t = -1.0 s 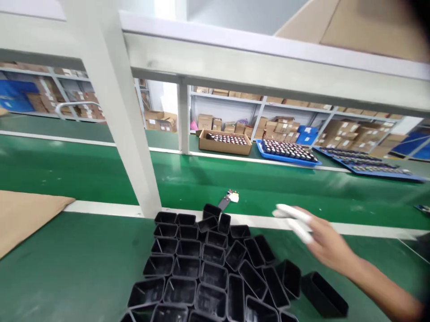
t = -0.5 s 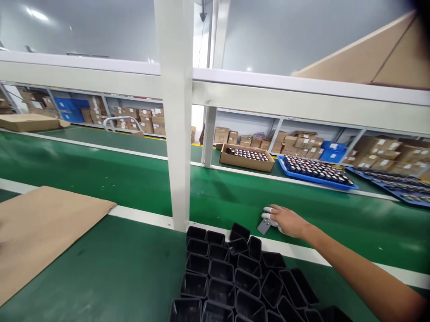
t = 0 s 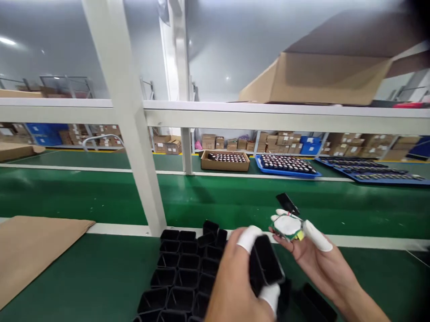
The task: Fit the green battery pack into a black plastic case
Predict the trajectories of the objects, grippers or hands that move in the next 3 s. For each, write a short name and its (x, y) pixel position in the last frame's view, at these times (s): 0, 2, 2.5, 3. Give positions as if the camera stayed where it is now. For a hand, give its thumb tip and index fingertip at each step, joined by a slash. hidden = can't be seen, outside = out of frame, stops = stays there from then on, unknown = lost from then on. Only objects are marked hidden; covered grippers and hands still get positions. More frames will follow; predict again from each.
green battery pack with black plug cover: (288, 224) (322, 272) (311, 272) (303, 273)
black plastic case: (265, 264) (268, 280) (270, 281) (266, 281)
left hand: (284, 277)/(272, 234) (275, 246)/(280, 250) (279, 241)/(287, 259) (267, 243)/(278, 252)
right hand: (300, 222)/(283, 218) (334, 313)/(312, 248) unknown

